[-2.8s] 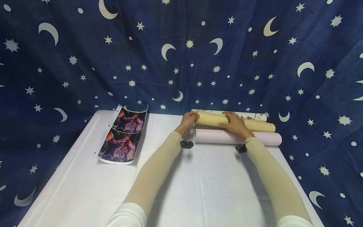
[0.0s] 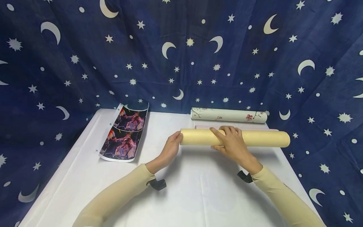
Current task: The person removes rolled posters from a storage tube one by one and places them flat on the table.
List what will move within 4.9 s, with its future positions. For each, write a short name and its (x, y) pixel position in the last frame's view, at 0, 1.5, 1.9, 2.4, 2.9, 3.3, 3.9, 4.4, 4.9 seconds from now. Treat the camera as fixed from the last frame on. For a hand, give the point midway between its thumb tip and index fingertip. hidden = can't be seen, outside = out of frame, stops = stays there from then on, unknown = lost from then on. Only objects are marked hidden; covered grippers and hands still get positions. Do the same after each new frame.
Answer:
yellow storage tube: (234, 138) (226, 150) (225, 151) (229, 152) (232, 152) (234, 152) (238, 151) (243, 149) (245, 150)
poster of team in white jerseys: hidden hidden (175, 145) (176, 146) (176, 146) (176, 145) (176, 143) (177, 141) (177, 138)
left hand: (185, 133) (180, 143) (179, 144) (175, 143) (171, 142) (169, 141) (166, 139) (161, 135) (156, 129)
right hand: (212, 138) (207, 150) (207, 150) (203, 150) (206, 150) (209, 150) (213, 148) (217, 147) (220, 146)

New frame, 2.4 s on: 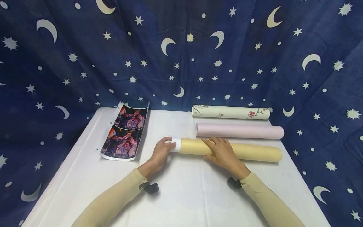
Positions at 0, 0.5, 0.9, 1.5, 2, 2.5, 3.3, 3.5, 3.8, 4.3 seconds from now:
yellow storage tube: (230, 150) (233, 151) (236, 151) (240, 149) (245, 148) (247, 148) (249, 149) (250, 148) (252, 147) (254, 148)
poster of team in white jerseys: (176, 145) (176, 144) (176, 143) (177, 142) (178, 139) (177, 137) (174, 133) (173, 132) (173, 132) (169, 131)
left hand: (176, 142) (172, 141) (170, 140) (166, 137) (162, 133) (156, 128) (143, 123) (141, 122) (139, 121) (133, 119)
right hand: (204, 148) (208, 149) (210, 148) (214, 147) (218, 145) (222, 144) (224, 143) (225, 143) (226, 142) (229, 142)

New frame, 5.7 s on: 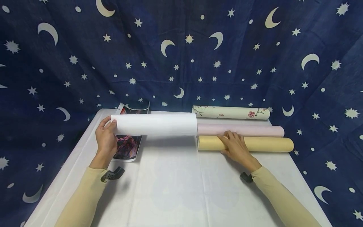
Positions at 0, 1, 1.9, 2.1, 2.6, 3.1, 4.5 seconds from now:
yellow storage tube: (245, 144) (241, 131) stops
poster of team in white jerseys: (154, 124) (154, 128) (174, 134) (183, 135) (196, 131) (197, 128) (183, 112)
pink storage tube: (240, 131) (236, 119) stops
left hand: (114, 118) (115, 120) (133, 121) (145, 121) (158, 117) (155, 116) (179, 118)
right hand: (221, 144) (218, 131) (209, 133) (201, 142) (201, 137) (205, 133) (199, 122)

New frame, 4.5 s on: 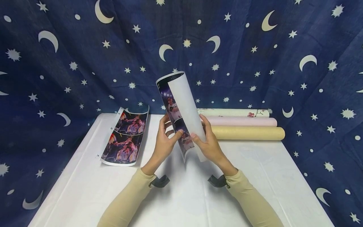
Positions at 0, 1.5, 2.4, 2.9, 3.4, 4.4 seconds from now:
poster of team in white jerseys: (181, 115) (189, 123) (187, 126) stops
left hand: (177, 121) (167, 120) (164, 121) (164, 125) stops
right hand: (197, 125) (209, 123) (208, 126) stops

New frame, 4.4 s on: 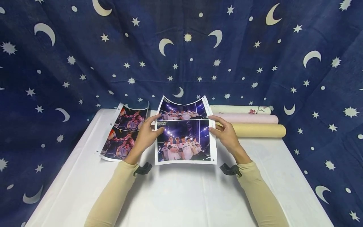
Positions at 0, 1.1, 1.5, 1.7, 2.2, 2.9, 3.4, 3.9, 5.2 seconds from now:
poster of team in white jerseys: (185, 124) (172, 126) (169, 126) (168, 127) (169, 126) (170, 134) stops
left hand: (163, 121) (153, 124) (150, 125) (151, 126) (151, 125) (152, 124) (154, 123) (159, 121) (183, 103)
right hand: (210, 124) (197, 129) (193, 130) (193, 131) (192, 130) (192, 131) (197, 130) (211, 128) (228, 105)

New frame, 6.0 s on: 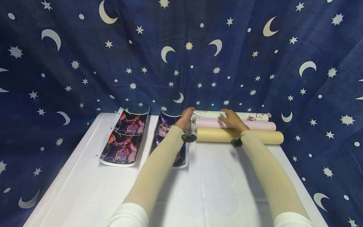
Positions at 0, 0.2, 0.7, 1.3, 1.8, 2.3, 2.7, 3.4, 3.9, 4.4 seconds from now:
white floral storage tube: (230, 116) (230, 116) (230, 116) (231, 115) (235, 111) (238, 109) (239, 107) (244, 113) (244, 120) (242, 131)
left hand: (196, 110) (196, 111) (197, 112) (199, 107) (206, 97) (212, 93) (210, 98) (204, 108) (200, 114) (198, 127)

